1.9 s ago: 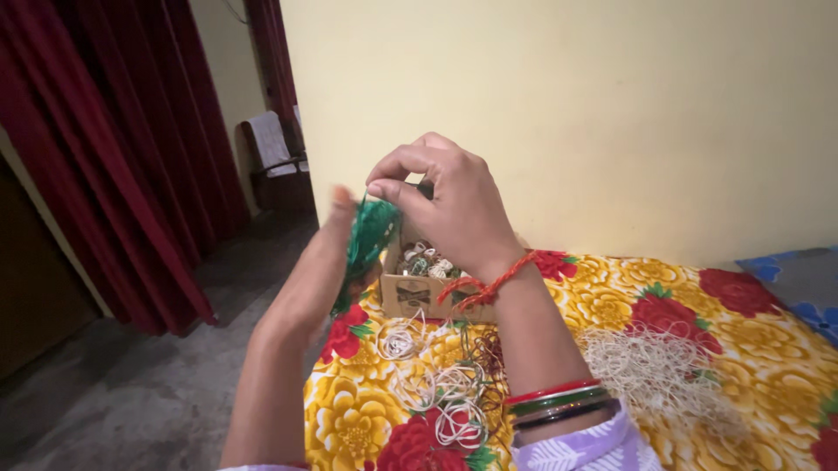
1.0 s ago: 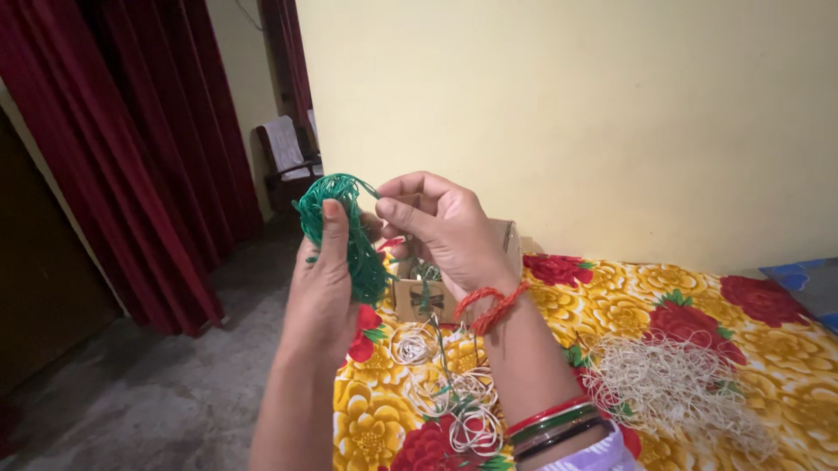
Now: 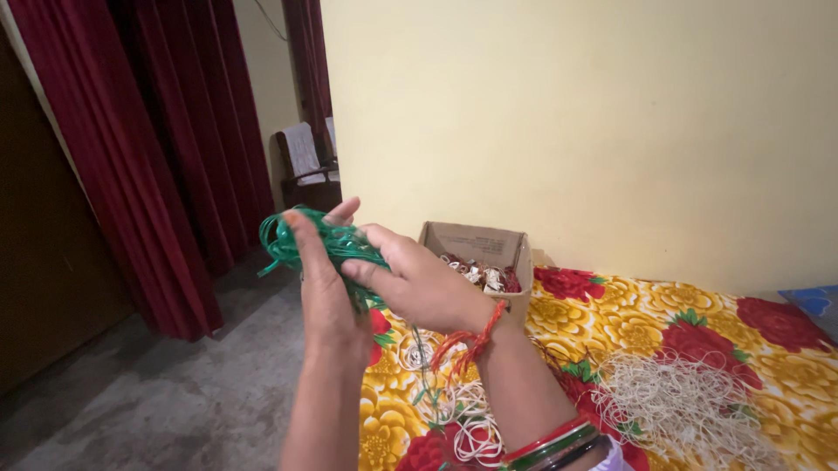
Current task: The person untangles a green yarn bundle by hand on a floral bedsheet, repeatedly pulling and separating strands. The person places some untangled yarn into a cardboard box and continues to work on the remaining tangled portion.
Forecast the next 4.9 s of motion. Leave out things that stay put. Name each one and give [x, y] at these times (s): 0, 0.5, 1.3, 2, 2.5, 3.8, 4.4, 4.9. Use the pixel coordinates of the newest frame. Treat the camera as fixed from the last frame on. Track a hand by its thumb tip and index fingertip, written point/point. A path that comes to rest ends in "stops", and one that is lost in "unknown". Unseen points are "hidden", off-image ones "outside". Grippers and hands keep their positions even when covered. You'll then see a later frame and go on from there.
green yarn bundle: [335, 251] [344, 266] [329, 276] [242, 263] [155, 213] [374, 258] [346, 247] [358, 262]
left hand: [289, 220]/[353, 206] [301, 222]/[332, 243] [297, 236]/[330, 256] [256, 228]/[225, 240] [178, 178]/[137, 199] [363, 218]/[396, 251] [331, 196]/[367, 198] [345, 211]/[367, 210]
right hand: [344, 265]/[335, 248] [353, 299]/[344, 265] [354, 296]/[335, 287] [336, 324]/[327, 322] [365, 274]/[363, 277] [403, 213]/[391, 212] [362, 222]/[361, 213] [353, 301]/[348, 275]

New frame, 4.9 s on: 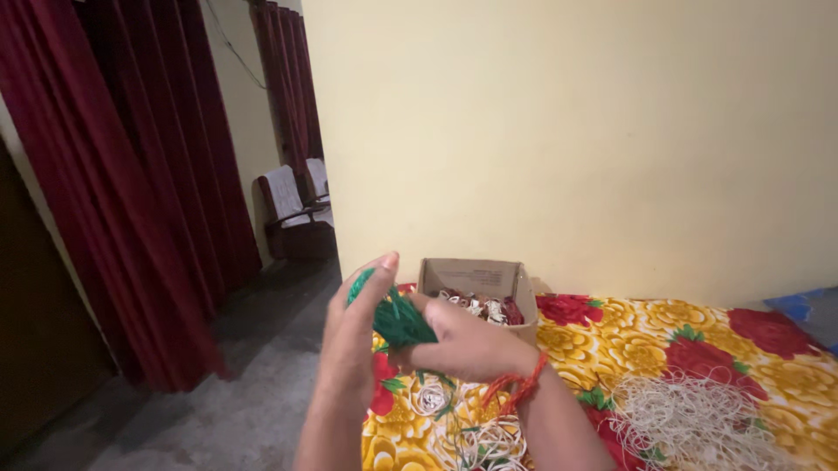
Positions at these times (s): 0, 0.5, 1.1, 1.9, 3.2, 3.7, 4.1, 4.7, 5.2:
green yarn bundle: [394, 315] [354, 348] [348, 369] [345, 424] [346, 343] [347, 329] [315, 349] [328, 348] [343, 414]
left hand: [382, 264]/[396, 259] [313, 289]/[357, 289] [294, 299]/[317, 322] [406, 391]/[380, 351] [331, 294]/[348, 317] [351, 284]/[366, 323] [276, 273]/[298, 323] [317, 286]/[265, 257] [403, 370]/[379, 329]
right hand: [394, 359]/[381, 329] [363, 402]/[352, 383] [360, 401]/[344, 368] [361, 414]/[346, 374] [354, 396]/[340, 369] [369, 391]/[367, 392] [338, 398]/[334, 392] [375, 362]/[372, 334] [378, 375]/[354, 348]

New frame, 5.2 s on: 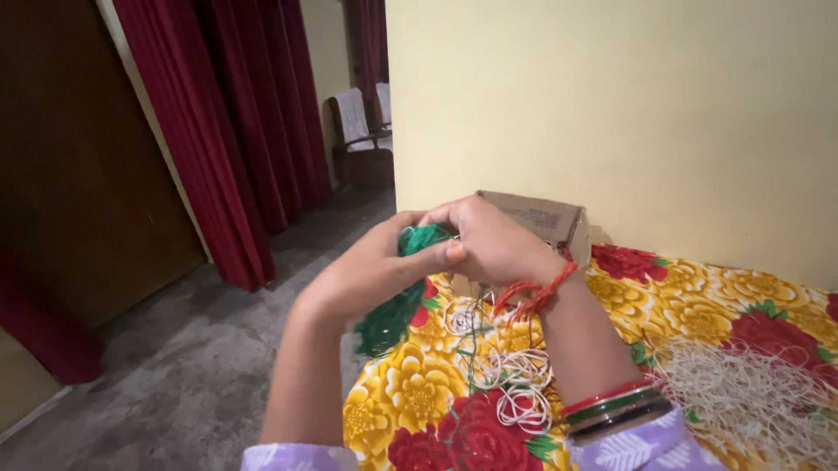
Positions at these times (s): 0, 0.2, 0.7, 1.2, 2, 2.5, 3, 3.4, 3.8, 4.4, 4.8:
green yarn bundle: [399, 290] [391, 290] [404, 246] [394, 209] [375, 233] [408, 266] [409, 265] [390, 257] [385, 232] [385, 238] [379, 233]
left hand: [461, 254]/[442, 223] [448, 293]/[431, 232] [390, 164]/[422, 181] [338, 156]/[384, 166] [297, 172]/[346, 193] [426, 214]/[407, 191] [447, 246]/[440, 267] [407, 211]/[414, 234] [396, 185]/[395, 197] [359, 170]/[369, 201] [396, 184]/[372, 198]
right hand: [435, 265]/[416, 238] [450, 275]/[422, 234] [428, 198]/[422, 199] [396, 245]/[394, 230] [402, 273]/[397, 255] [430, 278]/[421, 249] [434, 266]/[424, 235] [439, 228]/[437, 223] [402, 260]/[407, 230] [393, 280]/[396, 232] [399, 280]/[402, 270]

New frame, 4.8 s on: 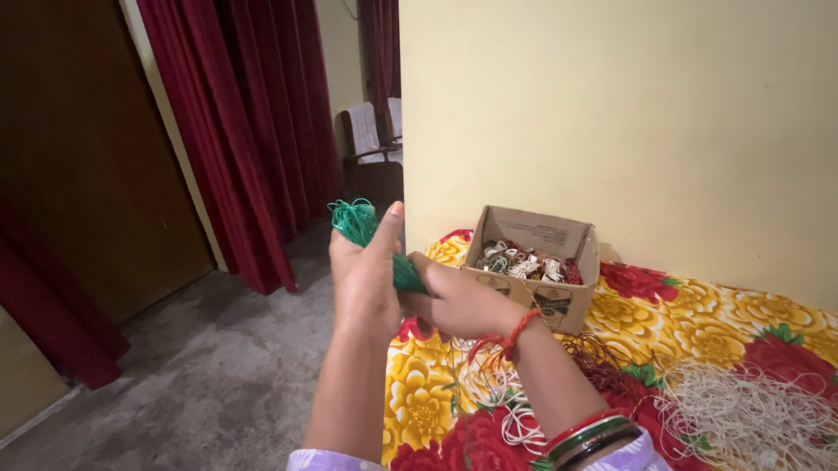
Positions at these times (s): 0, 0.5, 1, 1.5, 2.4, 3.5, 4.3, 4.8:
green yarn bundle: [382, 254] [422, 278] [416, 277] [406, 287] [391, 268] [352, 218] [286, 165] [279, 169]
left hand: [399, 206]/[375, 219] [424, 251]/[411, 244] [450, 307]/[437, 286] [429, 252]/[440, 260] [409, 220]/[407, 237] [296, 164]/[322, 184] [236, 92]/[258, 122] [227, 99]/[250, 126]
right hand: [401, 302]/[405, 290] [420, 295]/[427, 294] [438, 279]/[438, 272] [437, 229]/[430, 237] [424, 233]/[418, 231] [404, 288]/[392, 284] [456, 263]/[446, 267] [485, 308]/[488, 305]

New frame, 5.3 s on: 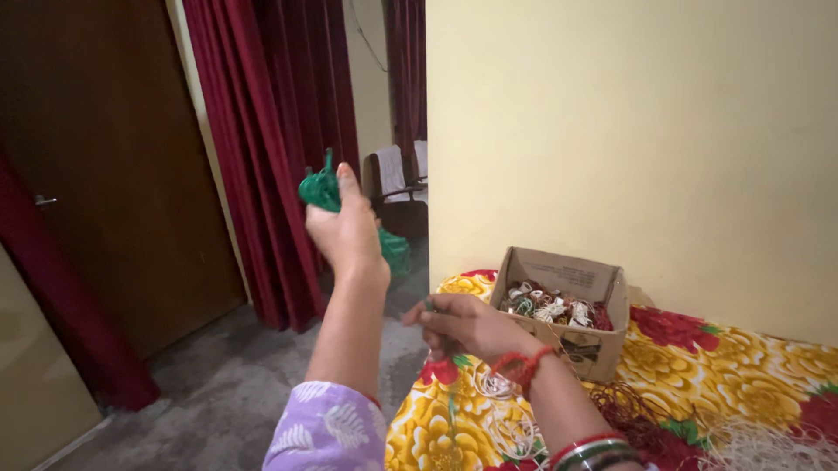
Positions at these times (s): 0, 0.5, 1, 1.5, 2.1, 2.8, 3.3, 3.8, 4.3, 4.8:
green yarn bundle: [367, 229] [357, 249] [430, 295] [429, 356] [444, 317] [431, 297] [446, 331] [409, 354] [444, 373] [504, 404]
left hand: [346, 168]/[350, 187] [396, 246]/[352, 246] [454, 244]/[444, 255] [495, 335]/[483, 361] [432, 261]/[468, 285] [435, 256]/[429, 256] [463, 293]/[463, 298] [421, 314]/[421, 328] [436, 355]/[380, 301] [542, 414]/[517, 382]
right hand: [417, 319]/[406, 323] [434, 318]/[425, 321] [445, 282]/[445, 273] [475, 313]/[476, 307] [482, 291]/[467, 287] [466, 307]/[455, 302] [447, 384]/[444, 346] [414, 390]/[422, 362] [461, 411]/[467, 372] [496, 427]/[502, 405]

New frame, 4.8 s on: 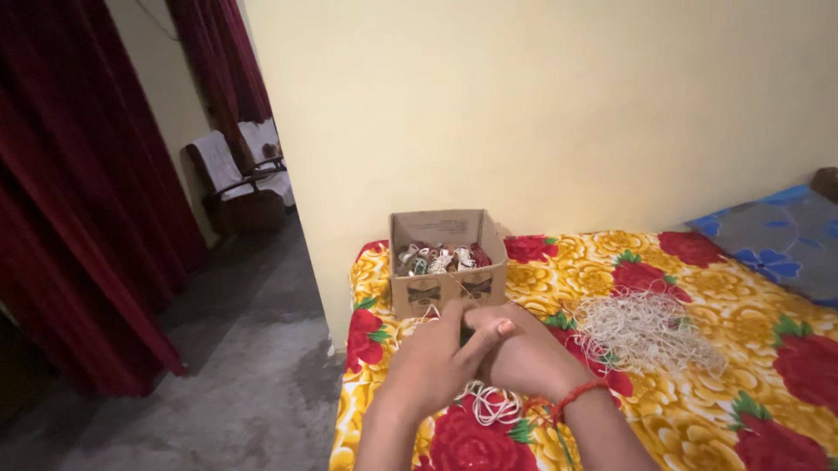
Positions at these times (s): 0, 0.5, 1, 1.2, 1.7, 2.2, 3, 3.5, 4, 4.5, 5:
green yarn bundle: [465, 336] [495, 321] [507, 296] [502, 290] [502, 288] [483, 245] [475, 221] [483, 207] [504, 198] [538, 291] [505, 191]
left hand: [507, 326]/[467, 314] [530, 298]/[519, 315] [526, 252]/[523, 272] [514, 240]/[510, 270] [528, 239]/[524, 264] [514, 216]/[503, 222] [459, 181]/[460, 190] [483, 186]/[407, 169] [569, 181]/[529, 171] [573, 284]/[541, 317] [531, 167]/[524, 191]
right hand: [463, 358]/[460, 340] [524, 311]/[495, 278] [529, 274]/[509, 252] [533, 282]/[518, 296] [542, 236]/[534, 259] [501, 235]/[498, 256] [499, 232]/[479, 238] [509, 216]/[510, 215] [516, 179]/[490, 145] [553, 209]/[521, 216] [561, 268]/[546, 275]

